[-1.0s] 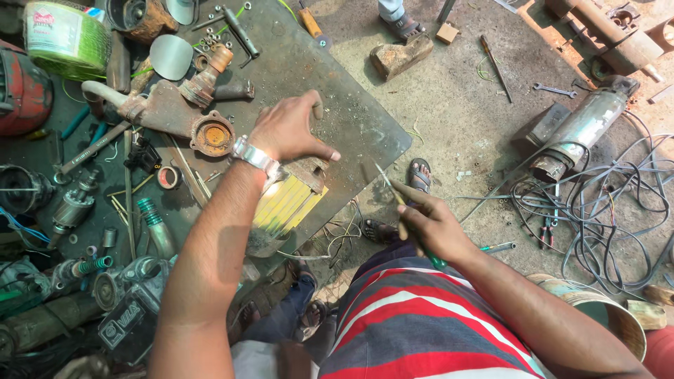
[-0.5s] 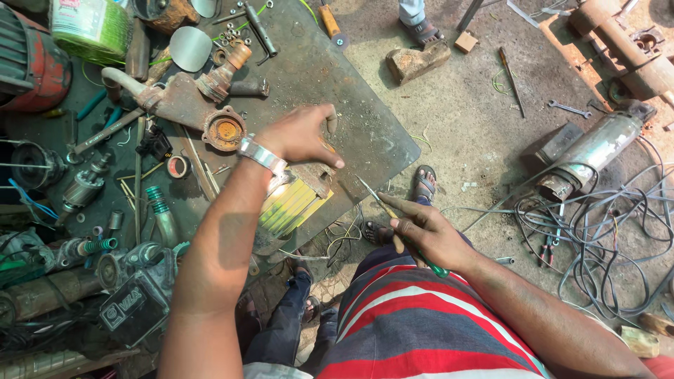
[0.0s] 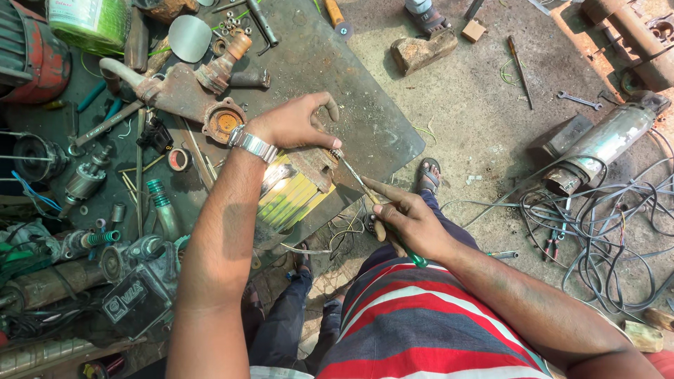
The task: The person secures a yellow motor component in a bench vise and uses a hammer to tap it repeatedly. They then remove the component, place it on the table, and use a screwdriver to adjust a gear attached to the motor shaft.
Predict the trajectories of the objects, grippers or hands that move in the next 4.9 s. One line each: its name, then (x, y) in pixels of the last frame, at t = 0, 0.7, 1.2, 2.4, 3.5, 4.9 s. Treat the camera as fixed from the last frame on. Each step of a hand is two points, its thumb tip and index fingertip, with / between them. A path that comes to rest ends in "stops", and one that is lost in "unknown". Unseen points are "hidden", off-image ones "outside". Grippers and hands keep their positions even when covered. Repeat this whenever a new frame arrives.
green-handled screwdriver: (383, 212) (370, 215) (363, 219) (401, 226) (356, 125) (340, 141)
yellow finned motor with gear: (294, 193) (294, 193) (294, 190) (289, 194) (287, 185) (279, 185)
left hand: (336, 148)/(330, 123) (340, 148)/(336, 131) (343, 151)/(335, 130) (342, 164)/(325, 119) (295, 117)/(262, 92) (247, 196)/(244, 195)
right hand: (376, 209)/(363, 179) (362, 210)/(353, 180) (358, 215)/(354, 183) (392, 217)/(385, 187) (365, 141)/(345, 104) (338, 137)/(344, 131)

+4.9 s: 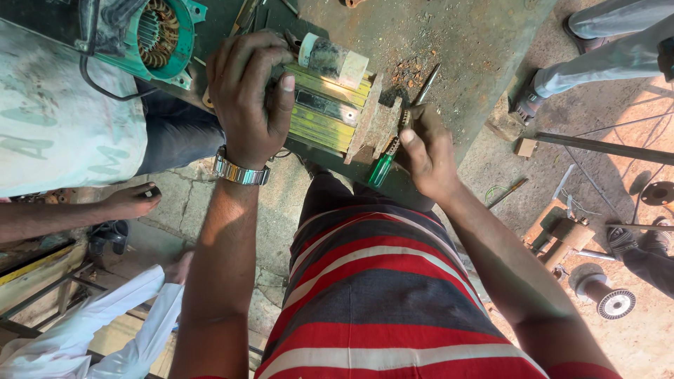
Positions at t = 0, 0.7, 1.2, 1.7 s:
right hand: (403, 125)/(409, 119) (398, 151)/(424, 109) (410, 145)/(422, 112) (417, 137)/(420, 114)

